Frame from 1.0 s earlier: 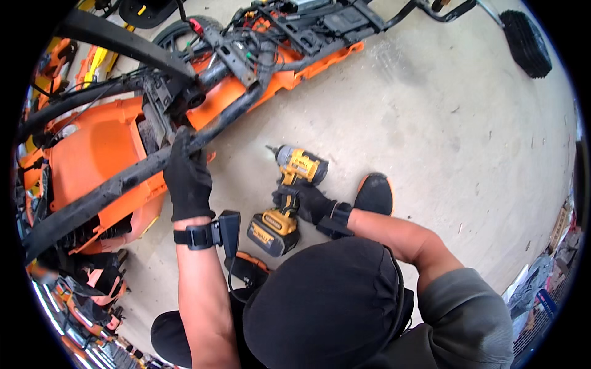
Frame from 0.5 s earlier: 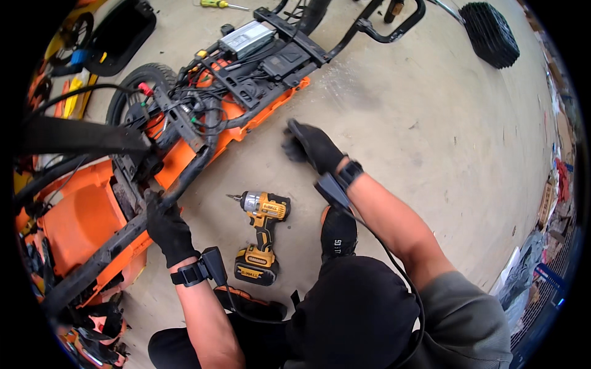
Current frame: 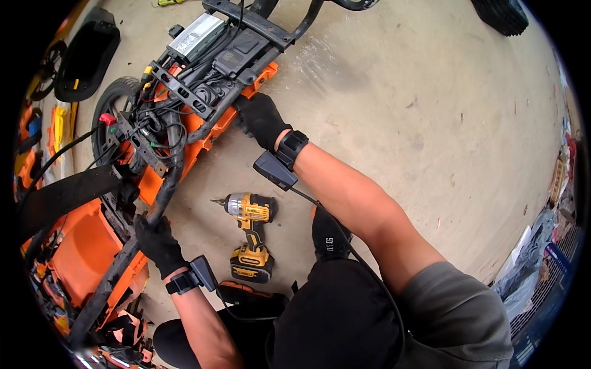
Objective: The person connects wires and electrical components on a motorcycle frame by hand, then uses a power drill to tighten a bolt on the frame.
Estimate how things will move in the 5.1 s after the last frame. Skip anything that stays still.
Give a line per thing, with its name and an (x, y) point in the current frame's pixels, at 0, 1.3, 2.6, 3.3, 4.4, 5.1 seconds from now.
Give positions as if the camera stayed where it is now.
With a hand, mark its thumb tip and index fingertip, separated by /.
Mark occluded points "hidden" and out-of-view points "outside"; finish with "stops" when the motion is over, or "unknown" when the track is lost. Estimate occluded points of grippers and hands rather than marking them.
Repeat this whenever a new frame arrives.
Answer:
left hand: (161, 215)/(142, 212) (151, 215)/(149, 208) (156, 211)/(155, 203) (153, 222)/(155, 211) stops
right hand: (235, 97)/(238, 114) (232, 112)/(236, 124) (254, 90)/(247, 81) (221, 102)/(212, 100) (228, 150)/(218, 150) (182, 165)/(178, 176)

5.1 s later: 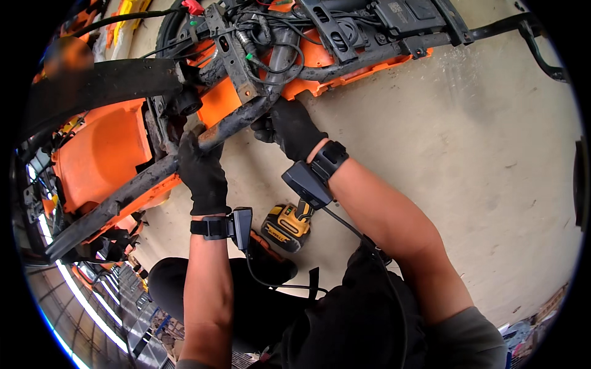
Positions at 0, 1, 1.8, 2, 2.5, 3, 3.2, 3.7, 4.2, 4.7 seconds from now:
left hand: (210, 135)/(203, 130) (210, 141)/(197, 128) (203, 136)/(202, 129) (182, 126)/(208, 126) (178, 126)/(204, 132) (214, 142)/(200, 125) (201, 135)/(201, 124) (188, 136)/(199, 129) (188, 133)/(196, 126) (217, 135)/(208, 127)
right hand: (264, 96)/(253, 106) (258, 109)/(248, 117) (252, 94)/(241, 107) (244, 93)/(236, 108) (238, 95)/(232, 108) (243, 97)/(232, 113) (245, 97)/(236, 119) (283, 92)/(274, 100) (281, 81)/(273, 86) (278, 99)/(268, 112)

